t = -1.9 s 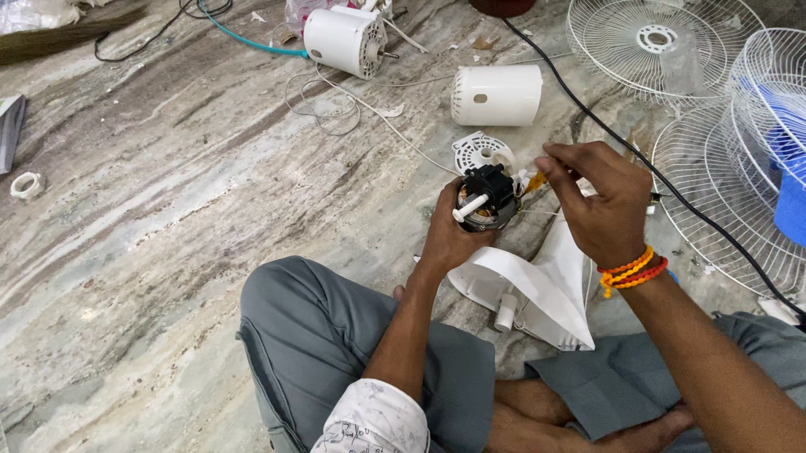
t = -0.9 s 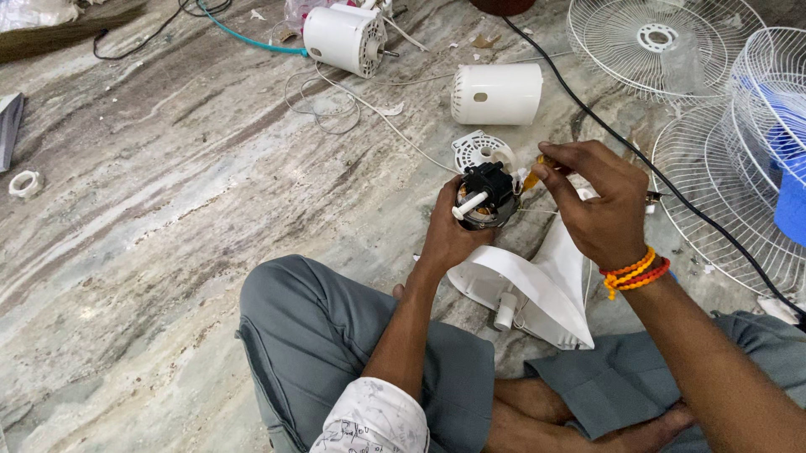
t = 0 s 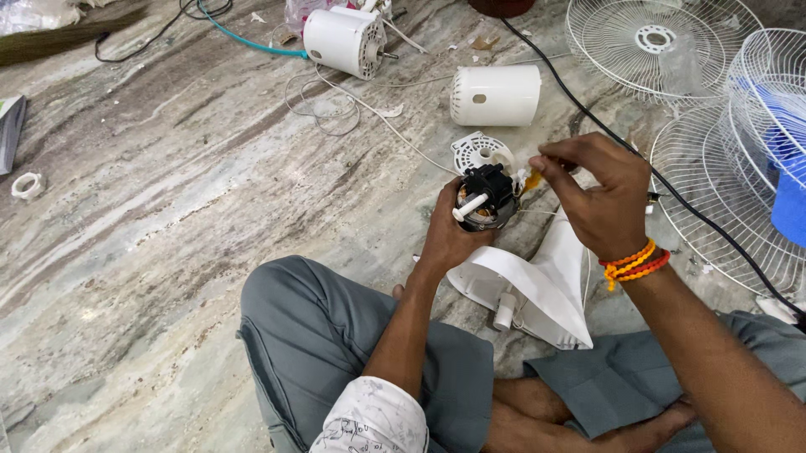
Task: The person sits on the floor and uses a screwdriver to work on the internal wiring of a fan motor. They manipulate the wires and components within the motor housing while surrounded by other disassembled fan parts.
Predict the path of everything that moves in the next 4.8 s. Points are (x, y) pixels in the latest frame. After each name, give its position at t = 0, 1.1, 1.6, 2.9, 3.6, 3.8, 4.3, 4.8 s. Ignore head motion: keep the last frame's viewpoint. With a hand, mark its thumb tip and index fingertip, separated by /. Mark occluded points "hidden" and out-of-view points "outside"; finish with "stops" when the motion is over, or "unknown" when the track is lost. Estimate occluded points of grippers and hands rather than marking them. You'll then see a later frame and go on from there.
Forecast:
fan motor with black gearbox: (486, 198) (487, 196) (484, 197) (482, 196) (484, 197) (483, 198) (488, 200) (505, 201)
yellow-handled screwdriver: (533, 181) (539, 176) (537, 175) (534, 176) (537, 174) (537, 176) (539, 183) (550, 189)
left hand: (498, 230)/(464, 177) (495, 234)/(465, 176) (496, 232)/(466, 176) (495, 229)/(465, 175) (496, 234)/(468, 176) (494, 233)/(470, 180) (499, 238)/(473, 182) (506, 235)/(488, 186)
right hand: (533, 162)/(539, 147) (541, 159)/(546, 138) (546, 157)/(543, 134) (533, 153)/(547, 140) (544, 156)/(557, 137) (544, 156)/(559, 137) (544, 165)/(548, 145) (549, 169)/(553, 153)

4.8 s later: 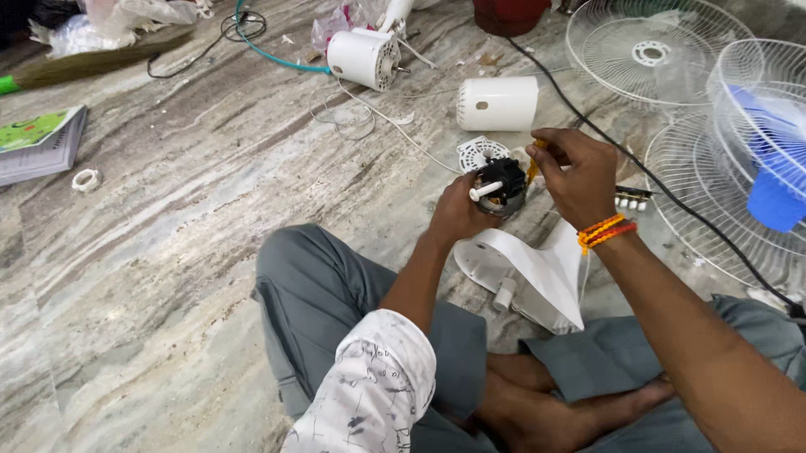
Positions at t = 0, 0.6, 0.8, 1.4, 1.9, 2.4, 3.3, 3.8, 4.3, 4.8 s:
fan motor with black gearbox: (500, 187) (491, 184) (491, 184) (496, 184) (490, 180) stops
yellow-handled screwdriver: (533, 167) (534, 166) (534, 167) (538, 164) (527, 153) (527, 148) (529, 150) (528, 151) stops
left hand: (502, 218)/(485, 174) (495, 220)/(478, 176) (496, 219)/(478, 177) (496, 218)/(477, 172) (491, 212)/(473, 166) stops
right hand: (531, 149)/(534, 135) (535, 156)/(543, 138) (532, 148)/(547, 142) (538, 149)/(542, 130) (530, 138)/(533, 115) (535, 133)/(533, 116) (532, 135)/(536, 113) (531, 131)/(535, 118) (534, 127)/(534, 117) (524, 136)/(528, 117)

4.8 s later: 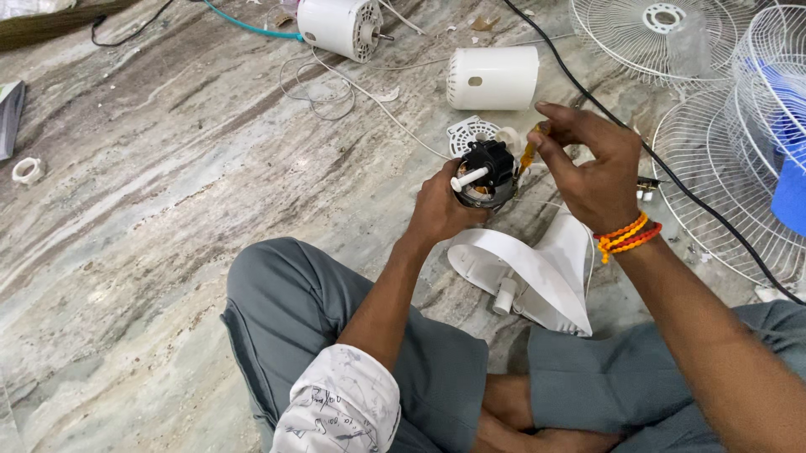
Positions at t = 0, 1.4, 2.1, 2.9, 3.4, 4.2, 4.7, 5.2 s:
right hand: (531, 138)/(535, 114) (540, 127)/(538, 116) (536, 130)/(538, 117) (530, 132)/(536, 120) (532, 130)/(534, 118) (532, 131)/(531, 118) (528, 131)/(536, 120) (547, 128)/(545, 106)

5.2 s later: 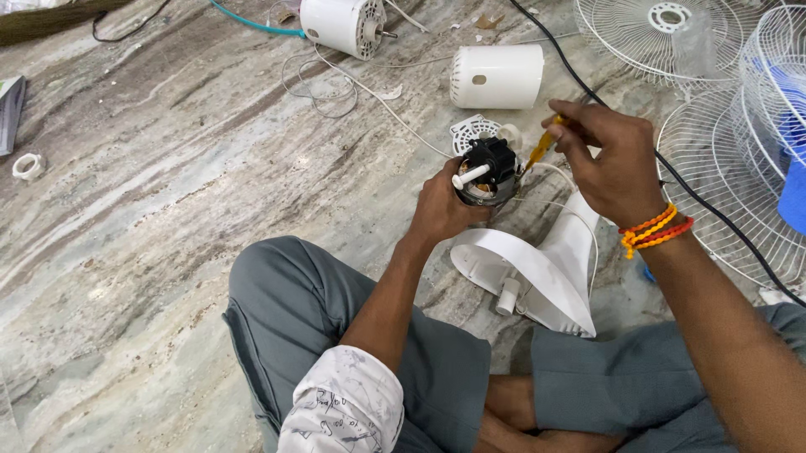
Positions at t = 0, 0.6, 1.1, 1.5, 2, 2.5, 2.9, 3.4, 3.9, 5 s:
right hand: (552, 128)/(549, 106) (551, 134)/(535, 117) (532, 141)/(522, 122) (535, 140)/(535, 113) (544, 136)/(553, 114) (530, 137)/(536, 110) (528, 136)/(528, 110) (533, 137)/(531, 116) (532, 131)/(539, 114) (527, 123)/(553, 130)

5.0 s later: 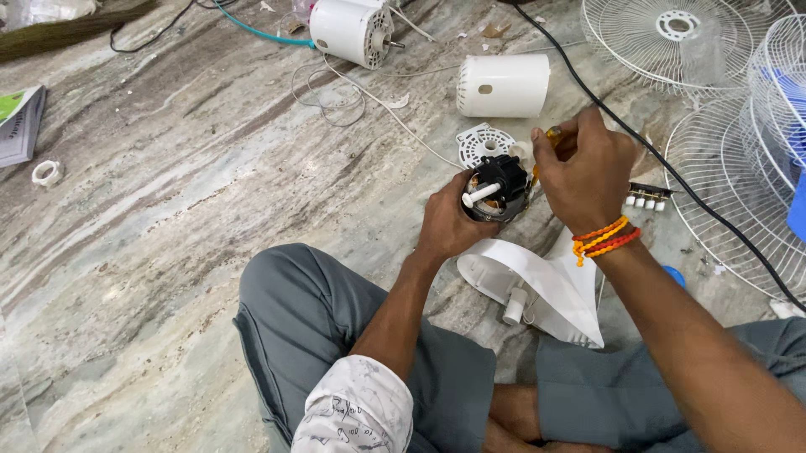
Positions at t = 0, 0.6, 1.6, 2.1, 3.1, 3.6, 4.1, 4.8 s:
fan motor with black gearbox: (496, 190) (487, 183) (489, 187) (490, 187) (486, 185) (482, 184) stops
yellow-handled screwdriver: (539, 165) (533, 160) (524, 161) (527, 164) (546, 171) (636, 235) (618, 264) hidden
left hand: (497, 229)/(476, 172) (493, 221)/(469, 171) (492, 224)/(471, 170) (492, 224)/(470, 170) (490, 220)/(467, 169) (493, 219)/(462, 169) (487, 230)/(455, 187) (494, 222)/(460, 182)
right hand: (534, 132)/(560, 138) (552, 139)/(547, 100) (531, 144)/(535, 120) (530, 149)/(536, 130) (530, 151)/(540, 128) (616, 203)/(632, 190) (605, 236)/(612, 227) (552, 181)/(552, 188)

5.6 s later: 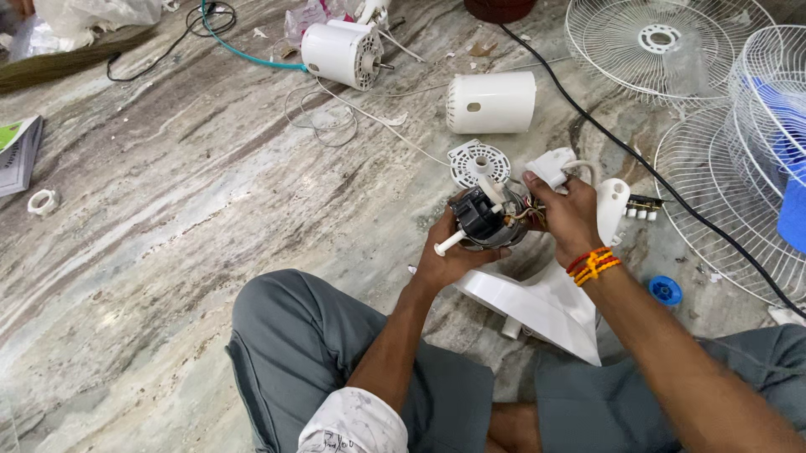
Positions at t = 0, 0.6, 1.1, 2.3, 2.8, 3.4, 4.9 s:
left hand: (506, 255)/(479, 196) (409, 209)/(412, 207) (490, 242)/(466, 209) (468, 233)/(457, 199) (468, 226)/(462, 199) (470, 222)/(456, 191) (471, 237)/(455, 206)
right hand: (528, 176)/(529, 179) (535, 178)/(545, 175) (509, 202)/(525, 200) (502, 220)/(509, 204) (501, 226)/(509, 202) (501, 227)/(508, 201) (502, 226)/(514, 204)

